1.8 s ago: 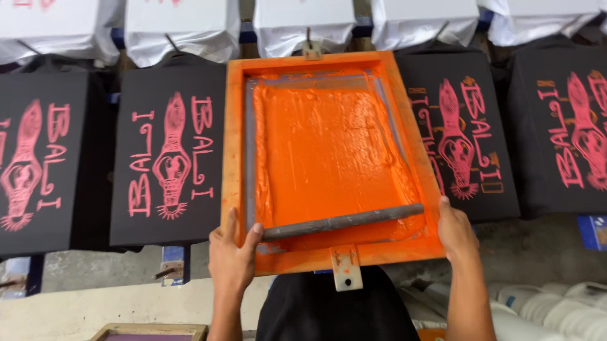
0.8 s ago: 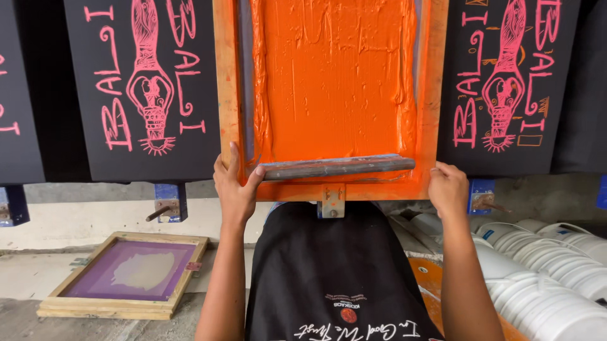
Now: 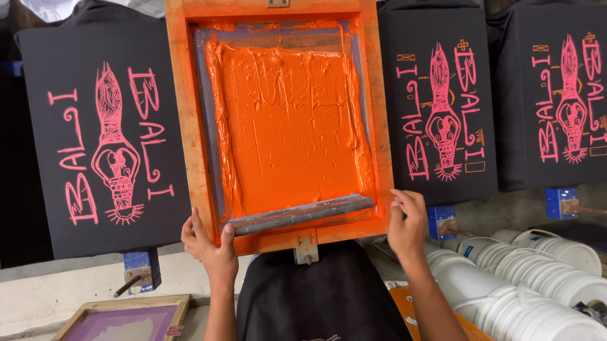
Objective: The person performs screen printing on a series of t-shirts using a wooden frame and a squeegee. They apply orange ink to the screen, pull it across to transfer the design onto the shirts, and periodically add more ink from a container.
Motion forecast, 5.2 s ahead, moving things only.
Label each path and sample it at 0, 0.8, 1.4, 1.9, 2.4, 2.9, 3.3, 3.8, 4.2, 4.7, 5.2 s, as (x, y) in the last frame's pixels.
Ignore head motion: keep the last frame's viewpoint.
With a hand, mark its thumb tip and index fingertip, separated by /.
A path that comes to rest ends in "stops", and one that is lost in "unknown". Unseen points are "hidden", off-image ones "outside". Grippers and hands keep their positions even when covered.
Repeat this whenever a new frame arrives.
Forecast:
wooden screen frame with orange ink: (285, 120) (284, 110) (284, 110) (284, 110) (284, 110) (284, 110) (284, 110) (286, 121) (285, 133) (286, 134) (283, 130)
gray squeegee: (302, 216) (292, 209) (293, 213) (298, 150) (282, 13) (300, 156) (308, 210) (307, 209) (319, 212) (301, 178) (279, 59)
left hand: (228, 225)/(194, 209) (231, 226)/(236, 217) (227, 234)/(235, 221) (230, 159)/(234, 149) (214, 30)/(217, 1) (241, 174)/(246, 163) (248, 224)/(253, 219) (305, 246)/(298, 268) (308, 269)/(306, 290) (306, 264)/(299, 287) (304, 263)/(287, 282)
right hand: (397, 205)/(390, 192) (344, 210)/(350, 193) (349, 210)/(348, 197) (349, 154)/(359, 134) (321, 22)/outside (341, 153)/(355, 139) (352, 207)/(365, 201) (311, 219)/(306, 206) (318, 224)/(314, 211) (303, 181)/(300, 179) (282, 62)/(267, 50)

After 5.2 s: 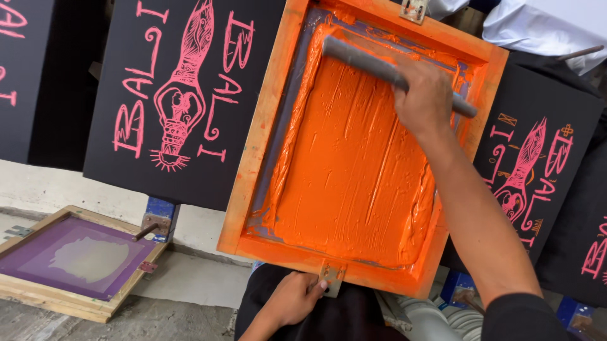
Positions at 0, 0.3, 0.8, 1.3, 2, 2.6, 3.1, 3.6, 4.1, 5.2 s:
wooden screen frame with orange ink: (360, 144) (361, 148) (365, 164) (343, 151) (340, 129) (343, 117) (341, 122) (340, 127) (338, 130) (345, 116)
gray squeegee: (398, 77) (365, 208) (344, 258) (328, 250) (321, 208) (320, 212) (320, 215) (316, 223) (321, 216) (332, 167)
left hand: (325, 283)/(304, 295) (285, 248)/(270, 273) (270, 229)/(248, 186) (240, 225)/(216, 182) (242, 180)/(226, 150) (250, 188)/(231, 157) (250, 194)/(233, 162) (248, 203)/(232, 167) (250, 193)/(234, 160) (266, 148)/(280, 137)
right hand: (401, 80)/(391, 62) (373, 219)/(363, 217) (455, 252)/(446, 275) (445, 245)/(419, 253) (430, 214)/(405, 220) (413, 224)/(410, 221) (413, 225)/(411, 238) (411, 232)/(411, 243) (416, 226)/(414, 235) (364, 190)/(387, 176)

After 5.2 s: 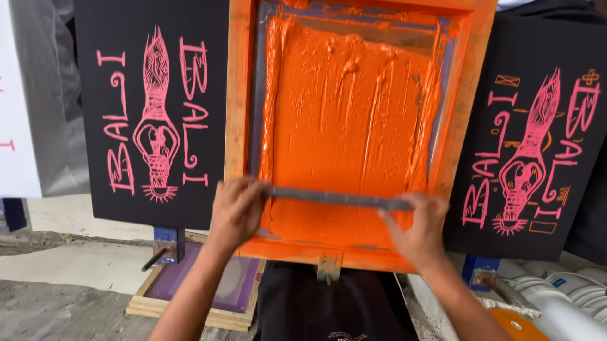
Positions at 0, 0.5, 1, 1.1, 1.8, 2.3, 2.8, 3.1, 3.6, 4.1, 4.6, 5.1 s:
wooden screen frame with orange ink: (347, 128) (347, 128) (347, 128) (347, 128) (345, 131) (341, 156) (341, 153) (343, 148) (336, 151) (328, 169) (280, 179) (280, 156)
gray squeegee: (337, 199) (372, 7) (346, 205) (343, 230) (343, 232) (351, 270) (353, 107) (350, 94) (319, 254) (308, 292) (266, 290) (268, 256)
left hand: (260, 193)/(271, 182) (284, 25)/outside (277, 208)/(282, 207) (277, 234)/(280, 233) (326, 269)/(321, 287) (325, 296)/(315, 314) (326, 293)/(306, 310) (324, 285)/(301, 300) (248, 238)/(222, 204) (220, 272)/(193, 225) (158, 294)/(140, 246) (175, 255)/(161, 217)
right hand: (380, 213)/(404, 196) (420, 27)/(460, 1) (388, 209)/(415, 207) (389, 235)/(410, 231) (342, 243)/(339, 230) (347, 281)/(343, 265) (353, 112)/(351, 112) (360, 104)/(349, 100) (336, 266)/(338, 233) (453, 255)/(435, 265) (411, 254)/(402, 248) (389, 238)/(386, 227)

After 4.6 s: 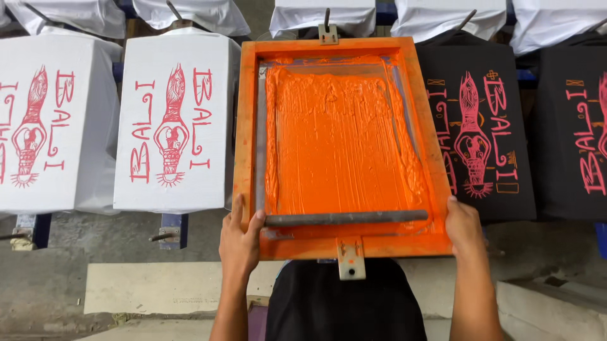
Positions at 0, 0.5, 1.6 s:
wooden screen frame with orange ink: (340, 147) (336, 133) (335, 115)
gray squeegee: (345, 218) (337, 207) (335, 197)
left hand: (266, 212)/(240, 195) (269, 197)/(248, 185) (274, 202)/(282, 186)
right hand: (456, 199)/(446, 205) (433, 192)/(427, 194) (376, 208)/(384, 191)

